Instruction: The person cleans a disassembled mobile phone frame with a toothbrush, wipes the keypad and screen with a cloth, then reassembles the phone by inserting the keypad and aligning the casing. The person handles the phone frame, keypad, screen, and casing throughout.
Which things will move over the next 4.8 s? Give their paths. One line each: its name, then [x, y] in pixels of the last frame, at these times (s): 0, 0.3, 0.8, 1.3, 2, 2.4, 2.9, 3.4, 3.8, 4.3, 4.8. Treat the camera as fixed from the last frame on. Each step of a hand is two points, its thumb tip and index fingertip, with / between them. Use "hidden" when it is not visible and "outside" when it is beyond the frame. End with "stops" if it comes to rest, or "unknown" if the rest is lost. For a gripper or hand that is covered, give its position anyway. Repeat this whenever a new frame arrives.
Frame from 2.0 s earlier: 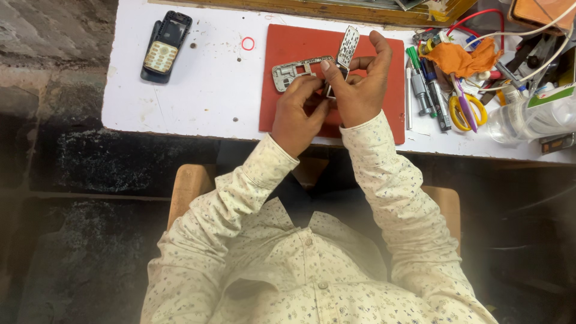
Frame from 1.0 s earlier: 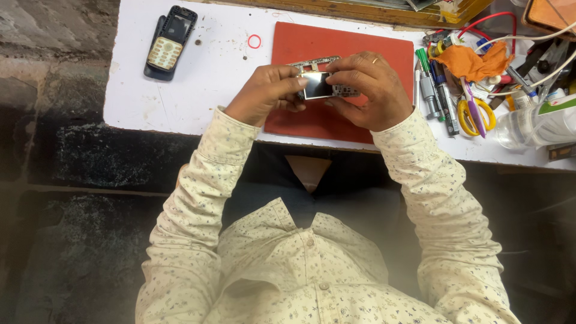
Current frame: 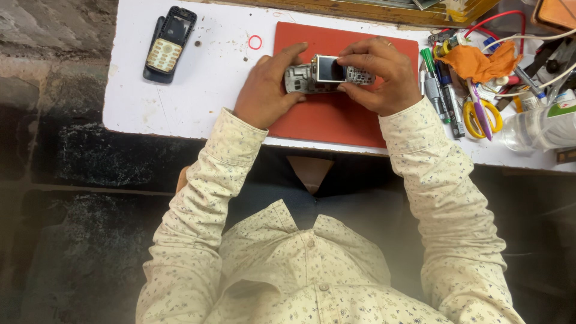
phone circuit board with screen: [345, 72] [341, 78] [336, 82] [335, 82] [333, 82] [330, 64] [334, 70] [328, 73] [326, 80] [325, 80] [322, 84]
grey phone inner frame: [322, 83] [331, 83] [332, 82] [332, 81] [332, 80] [328, 63] [332, 68] [329, 70] [326, 76] [327, 76] [322, 80]
left hand: [306, 101]/[305, 44] [312, 101]/[315, 45] [311, 100]/[312, 56] [314, 93]/[313, 57] [312, 84]/[313, 62] [304, 76]/[299, 55] [306, 81]/[302, 60] [316, 78]/[310, 67] [314, 83]/[308, 75] [314, 83]/[308, 76] [334, 78]/[325, 63]
right hand: [343, 87]/[341, 62] [339, 92]/[337, 69] [334, 96]/[332, 76] [334, 98]/[331, 78] [332, 102]/[327, 78] [376, 53]/[374, 39] [361, 62]/[362, 57] [356, 72]/[363, 67] [351, 76]/[353, 67] [352, 76]/[357, 74] [347, 79]/[350, 74]

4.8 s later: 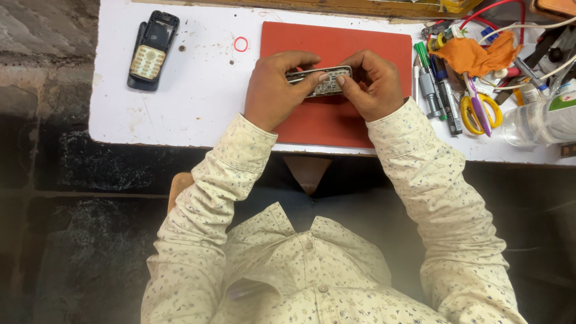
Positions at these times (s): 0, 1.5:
left hand: [325, 77]/[316, 62] [316, 79]/[310, 72]
right hand: [340, 77]/[343, 71] [329, 82]/[329, 74]

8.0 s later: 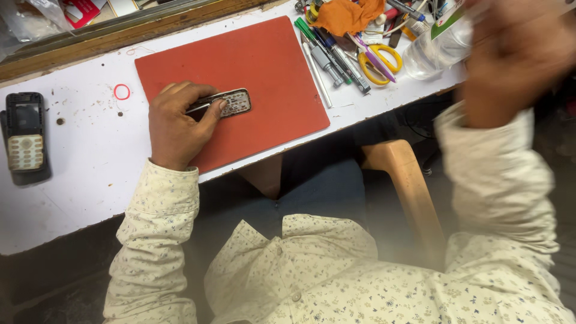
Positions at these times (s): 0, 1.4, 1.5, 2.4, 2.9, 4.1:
phone circuit board with screen: [214, 106] [230, 105] [230, 105] [230, 103] [221, 94] [218, 94]
grey phone inner frame: [212, 104] [227, 102] [227, 102] [227, 100] [218, 94] [217, 94]
left hand: [225, 103]/[215, 97] [237, 99]/[229, 95] [238, 99]/[230, 95] [236, 95]/[229, 96] [229, 84]/[222, 84] [212, 74]/[210, 71]
right hand: [499, 10]/outside [255, 86]/[249, 85] [253, 87]/[248, 85] [251, 93]/[246, 88] [278, 71]/[276, 68] [231, 68]/[230, 62]

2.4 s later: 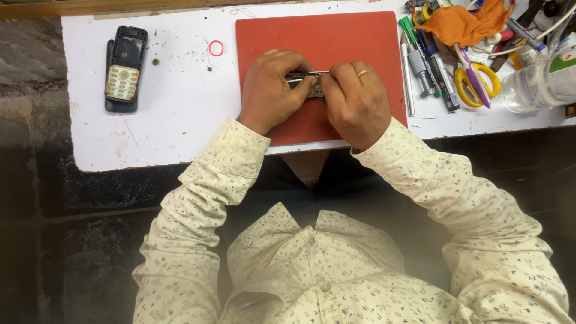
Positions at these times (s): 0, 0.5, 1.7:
phone circuit board with screen: [305, 86] [297, 75] [296, 74]
grey phone inner frame: [303, 82] [294, 74] [295, 73]
left hand: [312, 79]/[305, 79] [307, 67]/[300, 65] [298, 53]/[295, 49]
right hand: [330, 81]/[328, 75] [365, 66]/[366, 62] [317, 51]/[318, 45]

